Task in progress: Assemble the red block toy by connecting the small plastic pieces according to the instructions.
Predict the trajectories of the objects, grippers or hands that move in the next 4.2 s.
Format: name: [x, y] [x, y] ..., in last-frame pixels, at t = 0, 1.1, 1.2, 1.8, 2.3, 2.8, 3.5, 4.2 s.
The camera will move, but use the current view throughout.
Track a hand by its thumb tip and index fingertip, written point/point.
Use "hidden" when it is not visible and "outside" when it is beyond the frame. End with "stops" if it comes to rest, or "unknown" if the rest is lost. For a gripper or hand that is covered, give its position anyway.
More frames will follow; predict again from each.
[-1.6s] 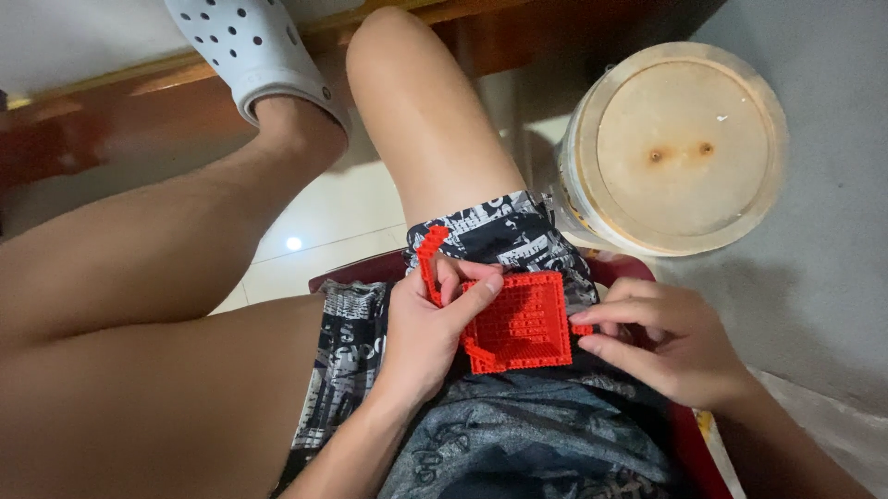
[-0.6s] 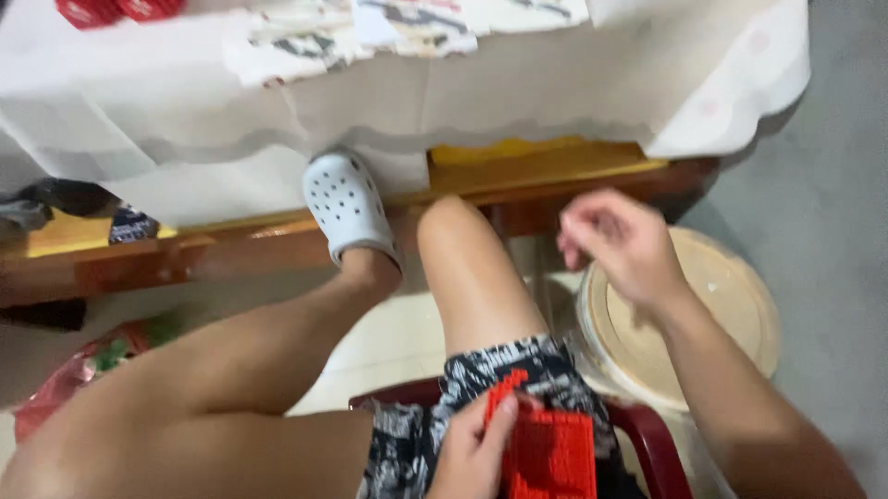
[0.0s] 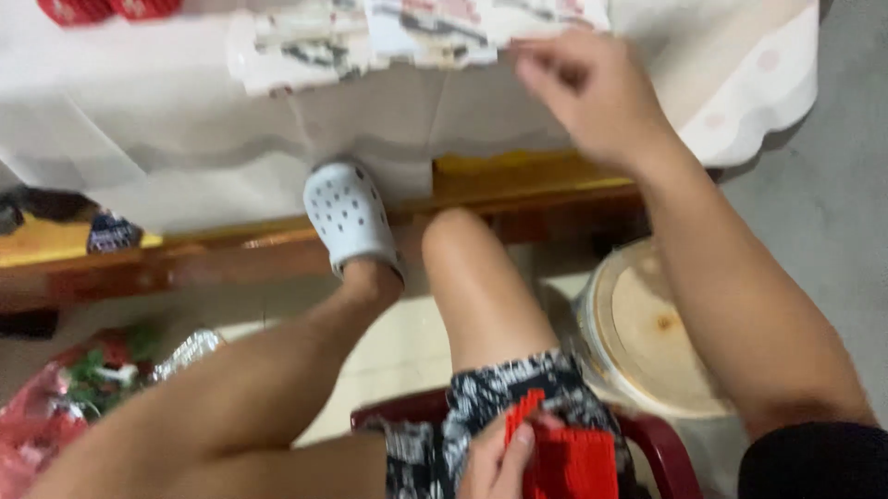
red square block box: [572, 466] [585, 489] [585, 489] [588, 497] stops
red stepped block strip: [520, 416] outside outside outside outside outside outside [578, 498]
small red block piece: [515, 50] hidden hidden hidden hidden [564, 427] [562, 419] [569, 423]
left hand: [534, 439]/[555, 423] [552, 421]/[560, 435] [555, 422]/[559, 439] [562, 430]/[565, 445] [559, 430]/[567, 445] [557, 434]/[563, 444] [557, 430]/[563, 426] [563, 434]/[571, 429]
right hand: [525, 63]/[509, 53] [568, 410]/[570, 430] [566, 411]/[566, 429] [582, 418]/[578, 439] [575, 413]/[583, 440] [574, 412]/[584, 445] [576, 410]/[578, 434] [582, 409]/[583, 451]

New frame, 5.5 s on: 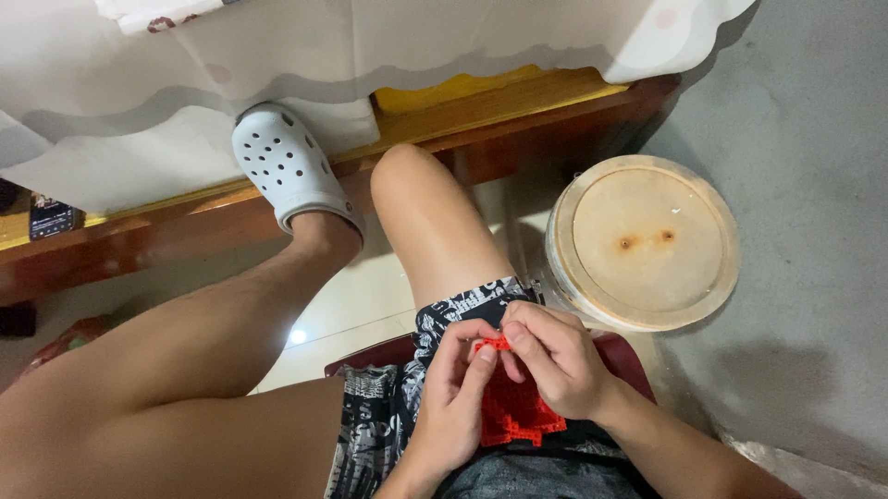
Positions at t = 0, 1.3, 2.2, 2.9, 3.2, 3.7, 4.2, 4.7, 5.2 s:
red stepped block strip: [508, 408] [516, 403] [516, 406] [516, 407] [528, 399] stops
small red block piece: [499, 342] hidden hidden [503, 344] [524, 355] stops
left hand: [489, 346]/[502, 342] [494, 355]/[503, 356] [492, 346]/[498, 357] [499, 352]/[505, 358] [513, 359]/[521, 360] [512, 361]/[517, 362] [509, 356]/[514, 357] stops
right hand: [509, 327]/[514, 361] [507, 337]/[514, 357] [507, 330]/[515, 358] [512, 338]/[515, 346] [528, 360]/[542, 368] [528, 360]/[521, 365] stops

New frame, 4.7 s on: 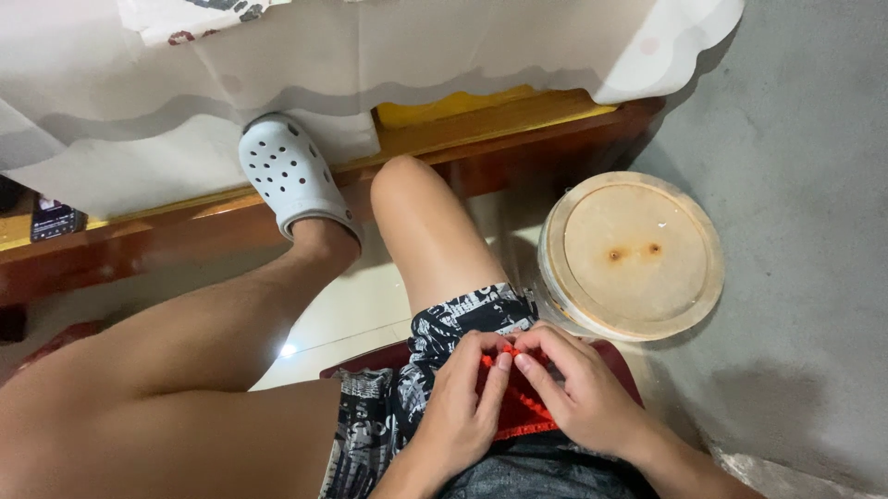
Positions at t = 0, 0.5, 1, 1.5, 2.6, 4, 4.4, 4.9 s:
red stepped block strip: [522, 396] [523, 396] [522, 403] [528, 421] [499, 426] stops
small red block piece: [512, 351] [513, 354] [537, 343] [564, 337] [552, 331] [528, 342] hidden hidden
left hand: [505, 357]/[512, 353] [504, 356]/[513, 351] [504, 357]/[510, 351] [497, 367]/[504, 362] [475, 358]/[485, 355] stops
right hand: [521, 358]/[516, 364] [521, 359]/[516, 364] [541, 351]/[523, 348] [566, 351]/[566, 328] [552, 346]/[543, 332] [531, 355]/[524, 338] [514, 366]/[513, 361] [515, 363]/[507, 356]

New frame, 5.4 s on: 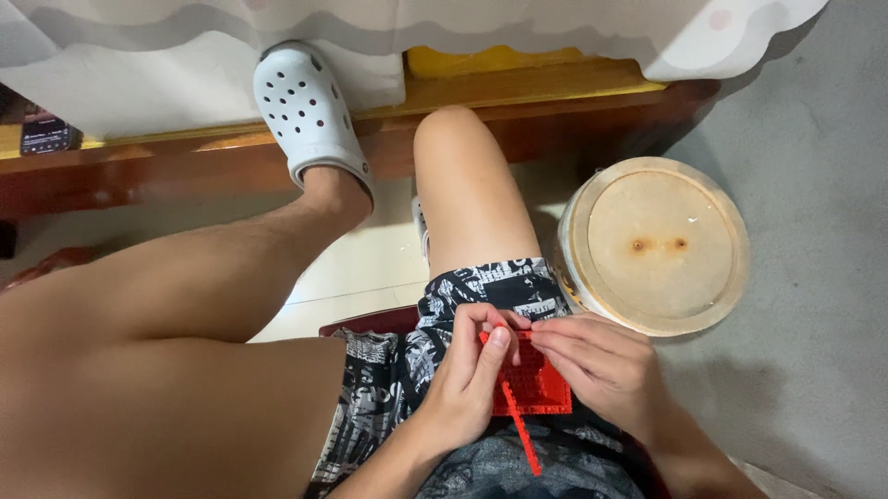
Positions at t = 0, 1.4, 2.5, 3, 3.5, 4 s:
red stepped block strip: [515, 412] [530, 398] [535, 397] [515, 417] [520, 395] [524, 374]
small red block piece: hidden [528, 330] [529, 332] [589, 194] hidden hidden
left hand: [499, 332]/[507, 335] [504, 331]/[508, 334] [514, 339]/[523, 323] [503, 341]/[530, 341] unknown
right hand: [535, 345]/[531, 337] [539, 340]/[526, 335] [538, 331]/[531, 318] [582, 201]/[578, 199] [475, 167]/[474, 162] [507, 171]/[509, 165]

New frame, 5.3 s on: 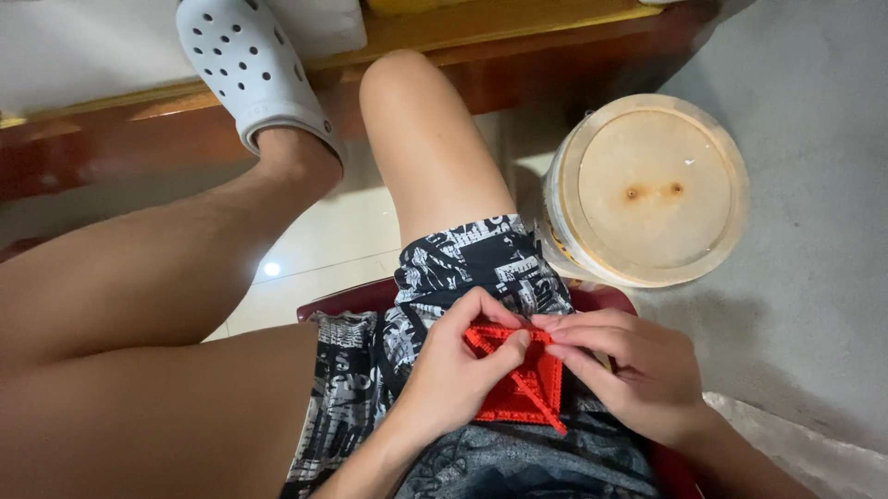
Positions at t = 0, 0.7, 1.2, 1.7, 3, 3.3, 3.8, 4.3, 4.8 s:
small red block piece: [541, 337] [537, 340] [536, 341] [537, 341] [516, 300] [527, 307] hidden hidden hidden
left hand: [522, 333]/[514, 333] [525, 337]/[515, 341] [526, 341]/[516, 343] [525, 343]/[518, 344] [534, 340]/[520, 316] [518, 321]/[523, 326] stops
right hand: [552, 348]/[549, 338] [545, 351]/[539, 341] [540, 351]/[545, 347] [549, 357]/[543, 352] [527, 301]/[515, 290] [538, 315]/[528, 301] [534, 310]/[527, 331] [533, 311]/[528, 336] [522, 312]/[534, 341]

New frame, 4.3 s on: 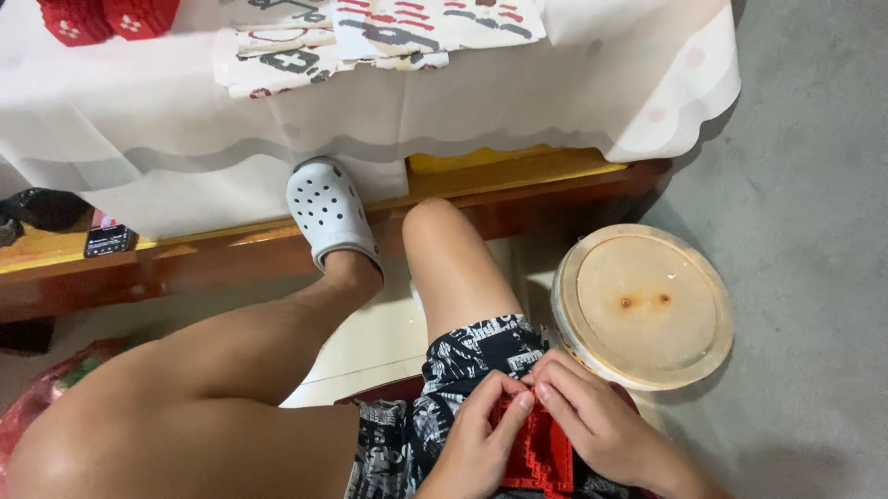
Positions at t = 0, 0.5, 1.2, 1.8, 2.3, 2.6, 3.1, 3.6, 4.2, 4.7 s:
right hand: [540, 384]/[539, 409] [532, 387]/[544, 415] [538, 378]/[514, 394] [542, 386]/[532, 403] [539, 389]/[560, 417] [537, 386]/[562, 415] [533, 382]/[560, 410] [537, 396]/[576, 404] [536, 395]/[570, 408] [535, 393]/[565, 406]

